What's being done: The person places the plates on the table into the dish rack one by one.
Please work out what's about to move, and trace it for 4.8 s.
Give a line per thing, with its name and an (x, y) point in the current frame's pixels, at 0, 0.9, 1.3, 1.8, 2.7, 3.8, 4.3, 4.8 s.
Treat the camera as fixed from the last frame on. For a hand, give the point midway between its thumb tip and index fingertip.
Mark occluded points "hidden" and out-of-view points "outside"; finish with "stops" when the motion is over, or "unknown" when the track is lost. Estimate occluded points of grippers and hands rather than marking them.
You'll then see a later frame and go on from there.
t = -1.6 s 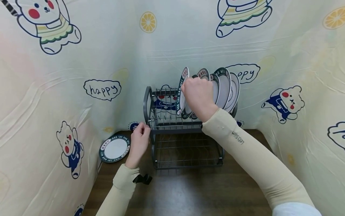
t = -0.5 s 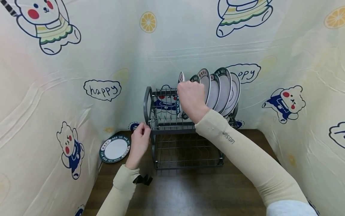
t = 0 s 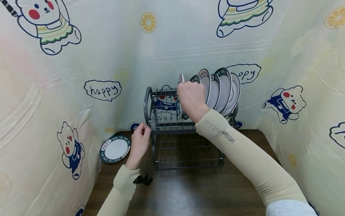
left hand: (144, 129) (144, 130) (144, 129) (144, 129) (144, 130) (131, 135) (116, 145) (110, 156)
right hand: (178, 92) (185, 92) (199, 103) (221, 114) (236, 122) (233, 125) stops

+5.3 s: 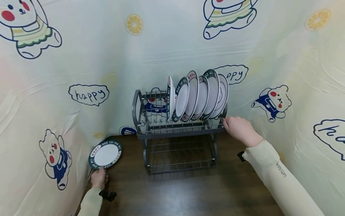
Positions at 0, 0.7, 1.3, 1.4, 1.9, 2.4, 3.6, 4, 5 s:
white plate with green lettered rim: (106, 155) (106, 155) (105, 155) (105, 155) (106, 158) (104, 160) (107, 152) (107, 148) (103, 140)
left hand: (98, 170) (99, 170) (98, 169) (98, 170) (97, 171) (94, 172) (91, 167) (90, 162) (81, 154)

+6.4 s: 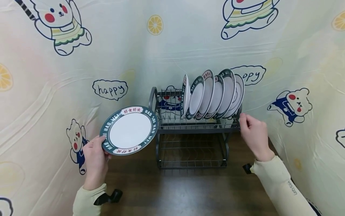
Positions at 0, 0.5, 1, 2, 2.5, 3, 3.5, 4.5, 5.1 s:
white plate with green lettered rim: (129, 130) (144, 138) (159, 145) (171, 154) (174, 146) (176, 129) (176, 101) (179, 82) (178, 85)
left hand: (100, 136) (114, 138) (129, 141) (142, 144) (139, 135) (148, 127) stops
right hand: (239, 123) (204, 133) (191, 139) (192, 150) (196, 145) (199, 128) (198, 103) (191, 82) (181, 80)

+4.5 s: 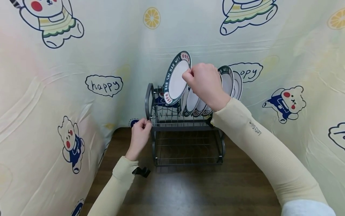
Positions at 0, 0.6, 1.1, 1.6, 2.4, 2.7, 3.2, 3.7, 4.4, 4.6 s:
white plate with green lettered rim: (177, 79) (177, 81) (175, 88) (174, 92) (176, 93) (177, 93) stops
right hand: (190, 79) (179, 77) (172, 82) (170, 87) (173, 83) (172, 82) (188, 85) (201, 101) (210, 127) (212, 136)

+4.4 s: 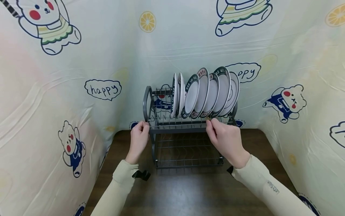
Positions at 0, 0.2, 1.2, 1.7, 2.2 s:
right hand: (207, 128) (209, 138) (206, 155) (203, 158) (202, 160)

